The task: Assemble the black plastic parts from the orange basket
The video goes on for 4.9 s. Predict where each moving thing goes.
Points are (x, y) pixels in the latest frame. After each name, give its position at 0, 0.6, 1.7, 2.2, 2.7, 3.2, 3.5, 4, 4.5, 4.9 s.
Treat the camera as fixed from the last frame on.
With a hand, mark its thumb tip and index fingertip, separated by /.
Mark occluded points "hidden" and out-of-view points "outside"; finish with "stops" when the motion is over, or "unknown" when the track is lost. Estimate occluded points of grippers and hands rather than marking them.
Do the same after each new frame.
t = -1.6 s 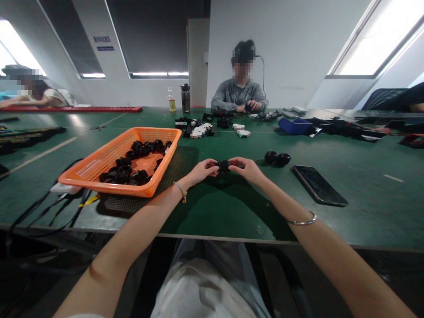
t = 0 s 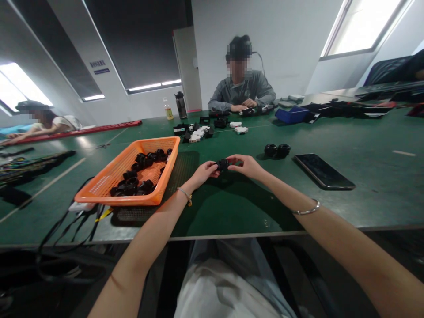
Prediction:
left hand: (217, 166)/(218, 166) (217, 166)/(219, 166) (218, 166)/(219, 166) (218, 166)/(218, 165) (218, 166)/(218, 166) (220, 169)/(219, 166) (220, 168)/(219, 164) (223, 171)/(222, 166) stops

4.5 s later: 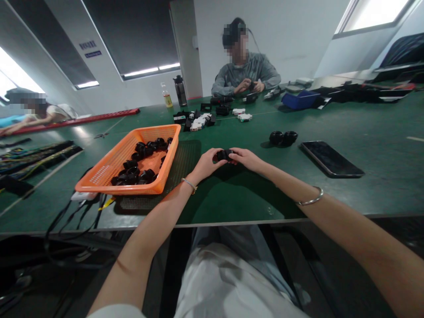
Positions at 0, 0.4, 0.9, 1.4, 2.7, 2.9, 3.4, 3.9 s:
right hand: (227, 156)/(224, 157) (227, 159)/(221, 148) (227, 156)/(223, 152) (227, 158)/(221, 148) (226, 155)/(222, 149) (227, 157)/(222, 148) (229, 158)/(224, 151) (227, 152)/(229, 157)

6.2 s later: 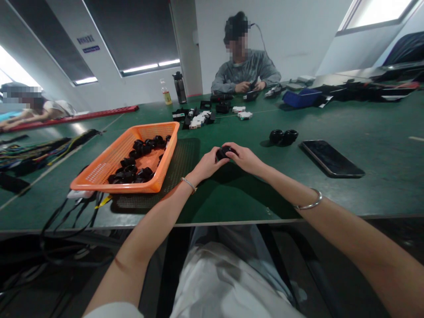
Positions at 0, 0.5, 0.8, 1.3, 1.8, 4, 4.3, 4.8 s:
black plastic connector assembly: (225, 153) (224, 154) (225, 156) (233, 147) (293, 124) (288, 134) stops
right hand: (226, 153)/(220, 149) (225, 149)/(223, 155) (226, 150)/(228, 159) (231, 148)/(233, 145) (283, 123)/(289, 122) (243, 153)/(242, 149) (243, 153)/(242, 150) (234, 144)/(229, 150)

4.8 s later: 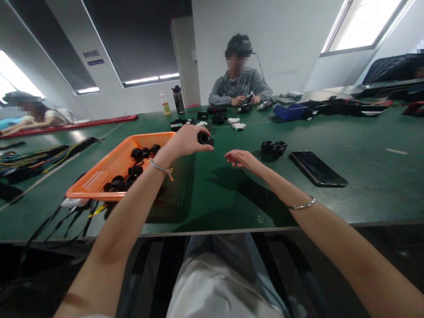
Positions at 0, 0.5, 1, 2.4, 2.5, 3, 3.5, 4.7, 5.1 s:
black round plastic part: (202, 137) (227, 167) (218, 158) (215, 165) stops
black round plastic part: (209, 141) (236, 167) (234, 156) (225, 163) stops
left hand: (210, 150)/(207, 139) (235, 176)/(230, 153) (223, 162)/(219, 156) (220, 172)/(220, 162) stops
right hand: (228, 154)/(224, 160) (228, 156)/(224, 162) (234, 149)/(234, 153) (231, 167)/(219, 156) (230, 167)/(220, 155) (226, 166)/(223, 160) (228, 168)/(223, 159) (227, 166)/(225, 160) (230, 168)/(224, 159)

